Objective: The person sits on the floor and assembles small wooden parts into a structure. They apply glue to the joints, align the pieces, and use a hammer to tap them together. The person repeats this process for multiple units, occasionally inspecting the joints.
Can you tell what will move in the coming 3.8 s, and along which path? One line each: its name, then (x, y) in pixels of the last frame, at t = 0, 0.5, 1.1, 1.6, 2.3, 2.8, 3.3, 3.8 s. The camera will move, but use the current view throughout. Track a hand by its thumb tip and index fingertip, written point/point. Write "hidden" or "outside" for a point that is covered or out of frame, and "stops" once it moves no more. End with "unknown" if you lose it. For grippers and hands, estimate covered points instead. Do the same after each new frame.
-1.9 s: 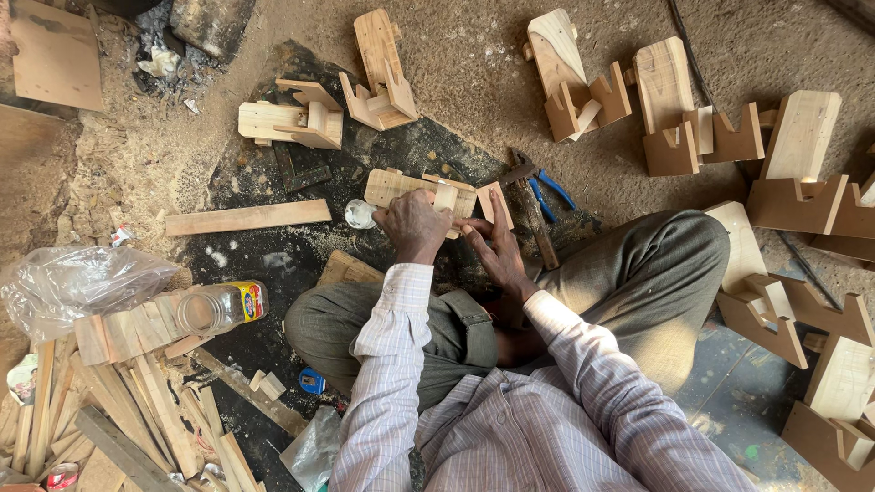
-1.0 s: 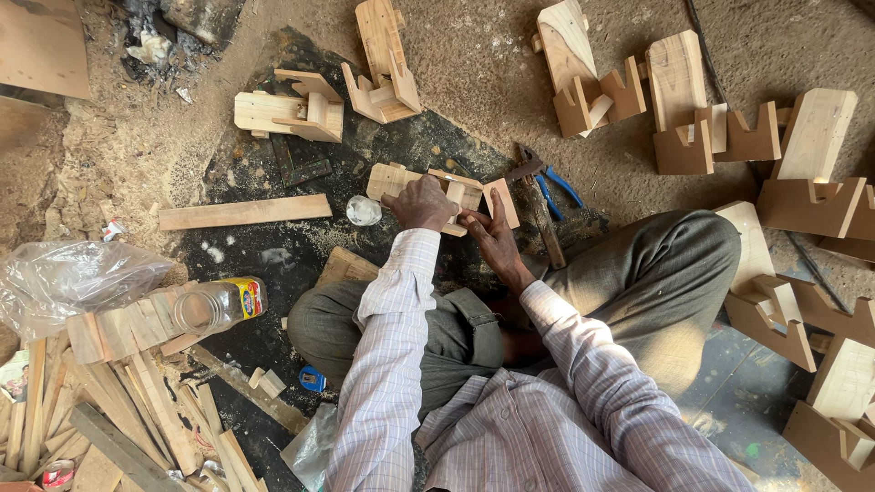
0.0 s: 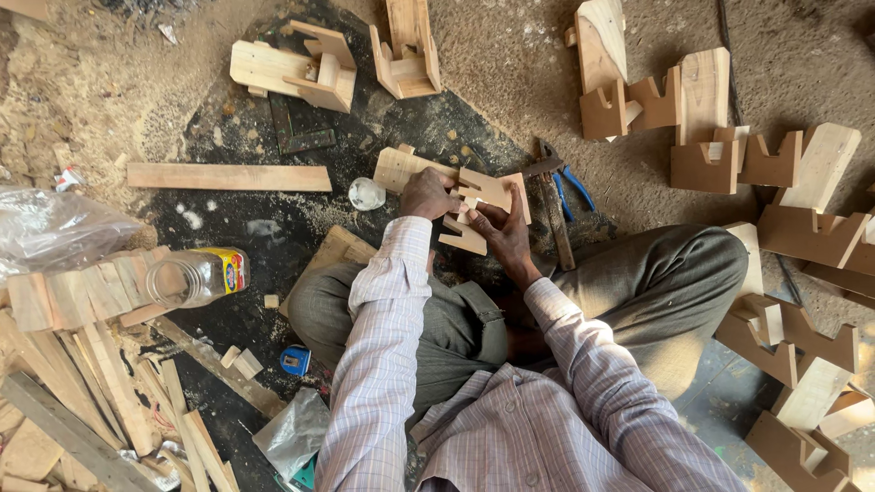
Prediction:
wooden holder assembly with notched side panels: (446, 193) (437, 192) (429, 193) (422, 187) (431, 191) (420, 180) (413, 172) (413, 172)
small pale wooden crosspiece: (468, 208) (460, 202) (450, 207) (452, 206) (456, 205) (449, 196) (441, 188) (443, 188)
left hand: (466, 209)/(452, 185) (462, 208)/(443, 182) (420, 176)/(416, 148) (448, 232)/(455, 187) (393, 219)/(401, 192) (315, 214)/(318, 182) (317, 199)/(319, 190) (282, 177)/(274, 168)
right hand: (470, 210)/(514, 178) (456, 207)/(504, 171) (447, 209)/(502, 171) (454, 207)/(502, 168) (453, 208)/(504, 172) (449, 204)/(495, 167) (444, 196)/(488, 162) (440, 195)/(488, 160)

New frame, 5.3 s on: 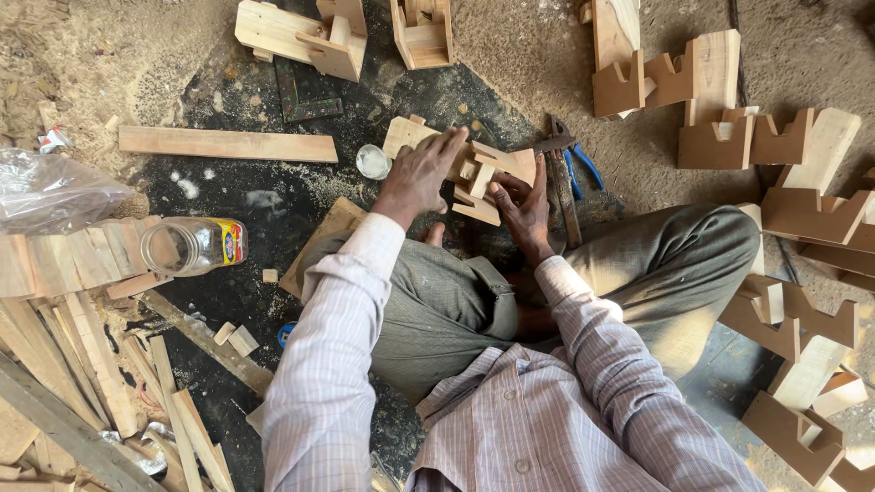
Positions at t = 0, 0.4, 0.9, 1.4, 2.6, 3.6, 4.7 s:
wooden holder assembly with notched side panels: (458, 164) (463, 159) (461, 154) (464, 137) (467, 154) stops
left hand: (439, 210)/(459, 128) (464, 195)/(486, 137) (462, 183)/(482, 129) (465, 150)/(478, 111) (466, 165)/(471, 155) (459, 174)/(461, 169) (297, 360)/(295, 364)
right hand: (494, 183)/(543, 150) (495, 180)/(543, 148) (514, 180)/(556, 152) (521, 131)/(544, 138) (508, 160)/(541, 128) (498, 164)/(538, 128) (491, 173)/(526, 136)

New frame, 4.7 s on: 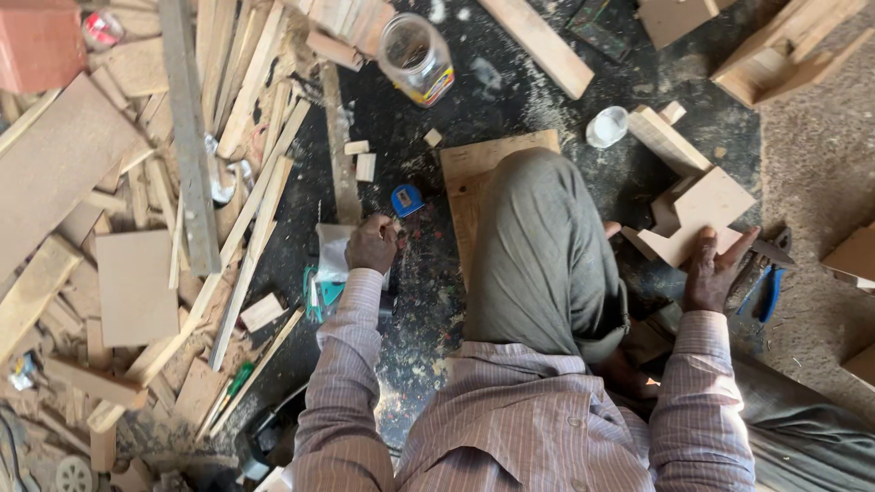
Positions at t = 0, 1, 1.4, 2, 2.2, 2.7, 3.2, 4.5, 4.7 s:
wooden holder assembly with notched side panels: (688, 194) (689, 199) (706, 198) (713, 206) (732, 209) (733, 200) (735, 199) stops
left hand: (394, 222)/(387, 223) (404, 259)/(398, 254) (411, 263)/(409, 265) (702, 213)/(735, 194) (733, 212)/(754, 206) (743, 191)/(772, 174) (746, 193)/(776, 175) (747, 198)/(765, 176) (750, 199)/(768, 175)
right hand: (709, 226)/(761, 224) (713, 231)/(759, 229) (724, 232)/(781, 221) (743, 233)/(809, 231) (747, 232)/(819, 229) (753, 228)/(819, 226) stops

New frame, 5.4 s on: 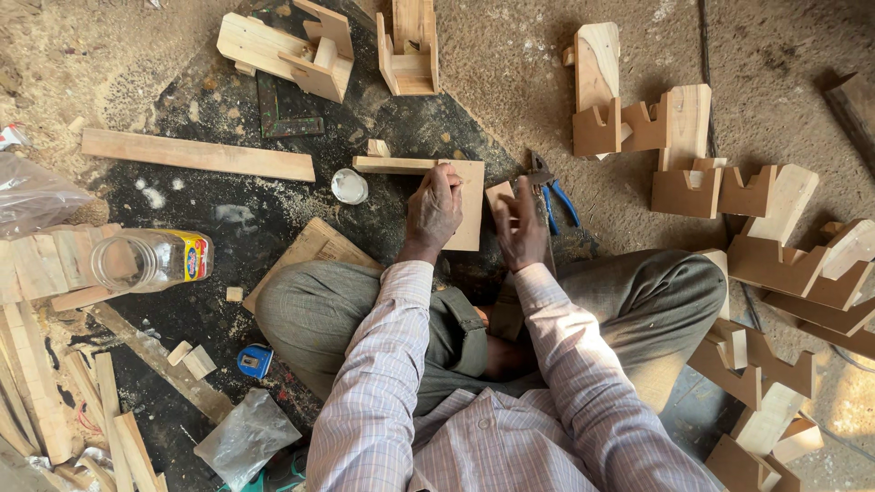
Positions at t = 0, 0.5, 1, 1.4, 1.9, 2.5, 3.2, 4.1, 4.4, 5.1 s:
hammer with wooden handle: (540, 202) (538, 203) (507, 198) (501, 192) (493, 194) (493, 193) (493, 191) (512, 195) (485, 189) (489, 180)
left hand: (461, 187)/(450, 171) (460, 186)/(447, 172) (458, 183)/(446, 173) (459, 186)/(444, 170) (457, 187)/(441, 170) (457, 186)/(442, 171) (445, 182)/(439, 165) (440, 202)/(454, 146) (438, 203)/(455, 150) (436, 197)/(453, 149)
right hand: (498, 198)/(528, 166) (532, 220)/(572, 178) (499, 240)/(520, 208) (499, 225)/(514, 187) (496, 232)/(503, 194) (495, 231)/(501, 193) (500, 229)/(503, 190) (508, 230)/(517, 191) (491, 223)/(479, 186) (496, 211)/(478, 176)

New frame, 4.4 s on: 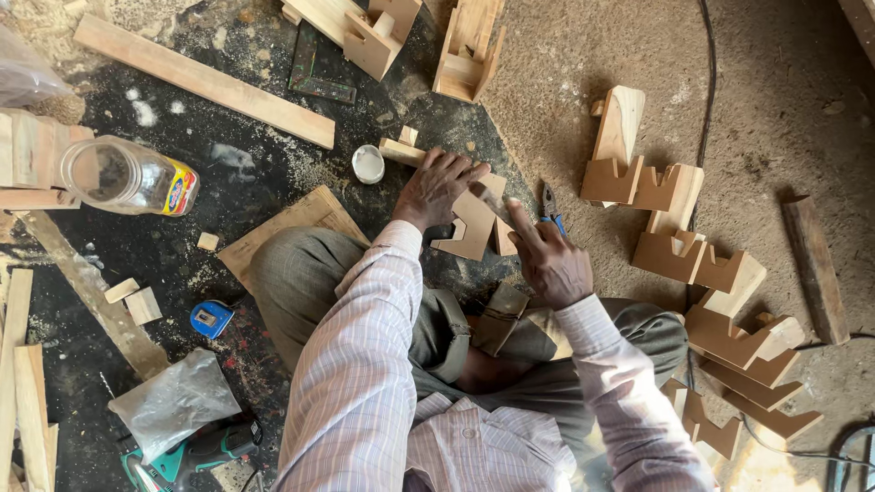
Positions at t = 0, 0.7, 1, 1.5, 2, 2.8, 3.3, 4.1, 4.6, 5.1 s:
wooden holder assembly with notched side panels: (458, 201) (458, 200) (457, 199) (459, 200) (459, 201) (461, 201) (462, 203) (460, 199) (464, 202) (521, 232)
hammer with wooden handle: (500, 209) (501, 202) (501, 196) (535, 207) (508, 211) (519, 205) (555, 217) (517, 208) (570, 220) hidden
left hand: (452, 210)/(485, 165) (453, 204)/(484, 164) (455, 210)/(483, 164) (460, 212)/(487, 161) (460, 221)/(484, 164) (460, 221)/(486, 161) (458, 210)/(488, 161) (456, 205)/(492, 159) (463, 226)/(495, 156) (522, 240)/(534, 165)
right hand: (512, 240)/(514, 204) (518, 231)/(513, 195) (522, 228)/(518, 194) (537, 232)/(553, 199) (520, 246)/(525, 211) (520, 237)/(530, 208) (541, 238)/(559, 210) (520, 247)/(523, 214) (554, 236)/(580, 206) (603, 250)/(600, 225)

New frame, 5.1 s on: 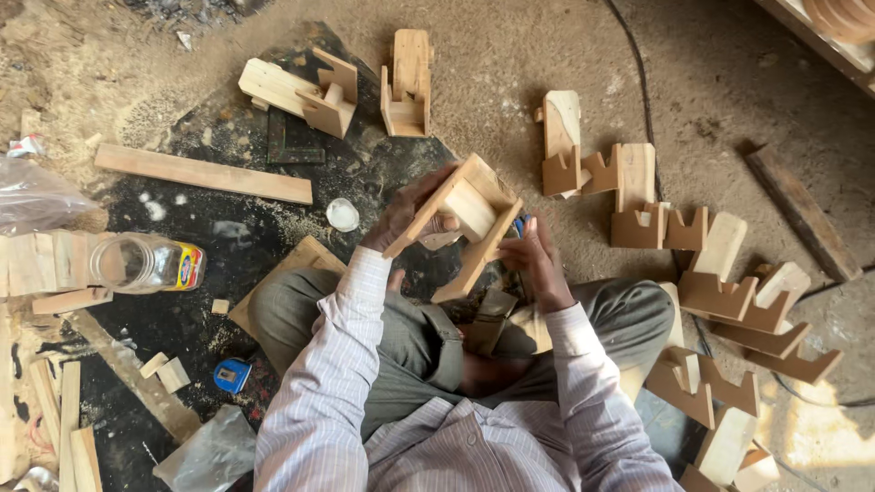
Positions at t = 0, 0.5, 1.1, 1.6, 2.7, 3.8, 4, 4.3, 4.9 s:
wooden holder assembly with notched side panels: (462, 223) (463, 266) (503, 236) (533, 231) (529, 219) (450, 205) (453, 205) stops
pinkish rectangular wooden block: (478, 235) (478, 235) (478, 235) (478, 235) (454, 224) hidden hidden hidden (414, 235)
left hand: (457, 226)/(455, 165) (451, 272)/(463, 204) (419, 225)/(416, 231) (438, 244)/(419, 214) (447, 230)/(446, 212) (410, 232)/(409, 230) (410, 229)/(409, 230) (390, 235)/(383, 207) (241, 405)/(231, 399)
right hand: (532, 220)/(538, 204) (525, 258)/(478, 236) (549, 254)/(522, 229) (544, 253)/(584, 208) (510, 237)/(564, 202) (409, 231)/(466, 175) (416, 230)/(468, 176) (421, 228)/(471, 177) (428, 229)/(480, 183)

